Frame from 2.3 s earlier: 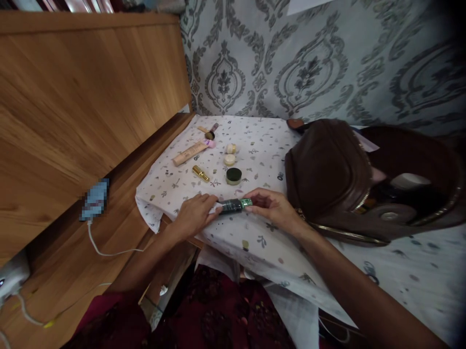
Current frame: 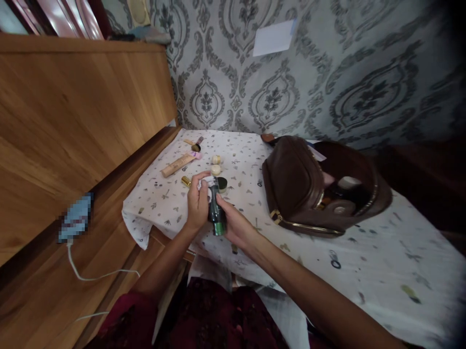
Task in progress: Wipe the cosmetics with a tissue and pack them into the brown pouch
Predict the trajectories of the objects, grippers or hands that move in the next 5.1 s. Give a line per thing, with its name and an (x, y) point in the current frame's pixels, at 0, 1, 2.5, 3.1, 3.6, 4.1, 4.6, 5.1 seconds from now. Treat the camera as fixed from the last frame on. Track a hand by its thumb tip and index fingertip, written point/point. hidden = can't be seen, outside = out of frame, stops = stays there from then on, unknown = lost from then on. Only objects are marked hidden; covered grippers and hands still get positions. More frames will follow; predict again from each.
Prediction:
green cosmetic bottle: (216, 210) (275, 189) (316, 179) (326, 180) (326, 183) (326, 183) (330, 179) (322, 172)
white tissue: (207, 186) hidden (319, 222) (322, 227) (321, 224) (333, 225) (324, 229) (310, 234)
brown leather pouch: (320, 186) (320, 186) (349, 180) (353, 175) (360, 178) (365, 178) (345, 177) (331, 180)

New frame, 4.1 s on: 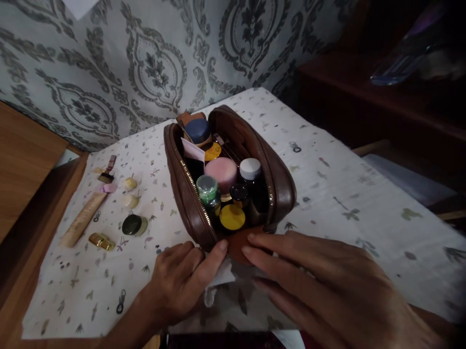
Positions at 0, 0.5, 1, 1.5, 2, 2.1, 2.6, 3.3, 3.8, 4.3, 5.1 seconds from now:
green cosmetic bottle: (208, 192) (207, 187) (198, 179) (203, 176) (198, 186) stops
white tissue: (221, 277) (219, 278) (216, 280) (217, 274) (218, 269) (216, 268) (216, 268) (213, 271) (214, 270) (136, 230) (135, 225)
round dark green jar: (133, 225) (133, 225) (133, 225) (133, 225) (133, 225) (133, 225) (133, 225) (133, 225) (133, 225) (137, 229) (145, 237)
brown leather pouch: (229, 181) (212, 187) (211, 188) (215, 185) (215, 192) stops
left hand: (206, 268)/(224, 239) (195, 269)/(223, 245) (204, 272)/(223, 246) (201, 268)/(223, 240) (193, 274)/(220, 245) (192, 274)/(220, 244) (196, 271)/(220, 240) (193, 271)/(218, 242) (195, 272)/(217, 242) (131, 239)/(137, 220) (134, 224)/(141, 227)
right hand: (266, 265)/(234, 253) (213, 196)/(202, 189) (196, 187)/(184, 181) (208, 196)/(187, 172) (208, 186)/(187, 154) (221, 193)/(204, 179) (244, 224)/(223, 220) (272, 228)/(234, 227) (274, 226)/(233, 224) unknown

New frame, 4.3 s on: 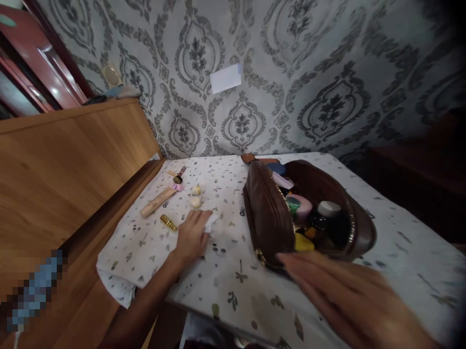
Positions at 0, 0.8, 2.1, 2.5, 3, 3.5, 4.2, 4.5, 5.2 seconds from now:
white tissue: (211, 223) (203, 220) (192, 204) (196, 204) hidden hidden (202, 237) (215, 252) (208, 252)
small jar with black lid: (178, 179) (178, 179) (178, 179) (178, 179) (179, 180) (187, 178) (214, 247) (221, 248) (218, 249)
left hand: (206, 228)/(214, 215) (206, 219)/(205, 224) (197, 203)/(193, 194) (201, 208)/(197, 203) (180, 177)/(180, 173) (187, 178)/(186, 177) (204, 230)/(205, 229) (214, 249)/(217, 251) (210, 256)/(208, 244)

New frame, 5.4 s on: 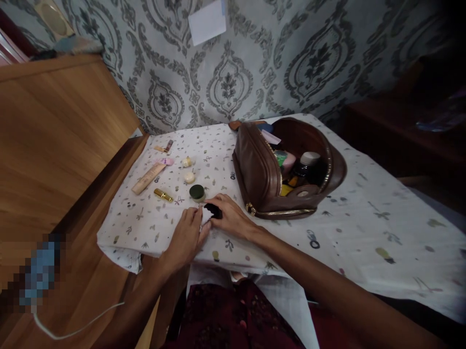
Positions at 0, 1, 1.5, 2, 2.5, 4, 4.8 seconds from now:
white tissue: (206, 216) (197, 222) (194, 204) (191, 176) (206, 195) (208, 210) (202, 206)
cream jar with yellow lid: (189, 177) (189, 177) (189, 177) (199, 183) (213, 190) (212, 197) (214, 197)
left hand: (207, 223)/(207, 209) (200, 198)/(201, 227) (193, 192)/(190, 207) (192, 179)/(189, 174) (218, 194)/(214, 183) (206, 195)/(211, 190) (211, 209)/(208, 188)
right hand: (210, 219)/(201, 204) (205, 224)/(198, 212) (207, 217)/(203, 205) (211, 211)/(208, 200) (218, 189)/(211, 187) (212, 206)/(211, 191) (211, 202)/(211, 191)

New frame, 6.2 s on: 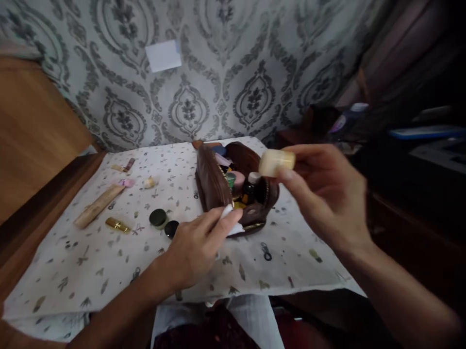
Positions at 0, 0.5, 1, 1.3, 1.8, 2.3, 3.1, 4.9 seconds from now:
white tissue: (232, 220) (232, 229) (232, 229) (233, 232) (222, 237) (221, 237) (214, 238) (220, 238)
cream jar with yellow lid: (277, 163) (260, 186) (247, 201) (241, 208) hidden hidden hidden hidden
left hand: (212, 232)/(237, 212) (222, 239)/(252, 224) (224, 234)/(252, 225) (227, 234)/(247, 225) (221, 239)/(234, 234) (220, 240)/(232, 235) (216, 240)/(223, 238) (220, 242)/(228, 238)
right hand: (276, 173)/(281, 161) (262, 194)/(256, 182) unknown

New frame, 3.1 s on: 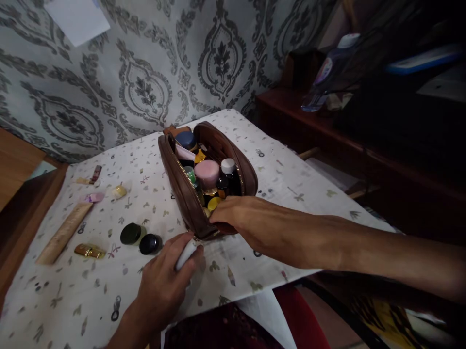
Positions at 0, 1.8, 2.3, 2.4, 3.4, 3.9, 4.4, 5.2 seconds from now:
white tissue: (186, 254) (193, 253) (189, 256) (189, 256) (185, 240) (154, 247) (145, 251) (129, 258)
cream jar with yellow lid: (119, 192) (119, 192) (119, 192) (119, 192) (119, 192) (119, 192) (127, 207) (149, 250)
left hand: (188, 258)/(199, 250) (193, 259)/(204, 250) (186, 263)/(200, 254) (186, 263)/(201, 254) (185, 246)/(199, 242) (150, 256)/(167, 246) (118, 195)/(120, 185) (149, 259)/(146, 239)

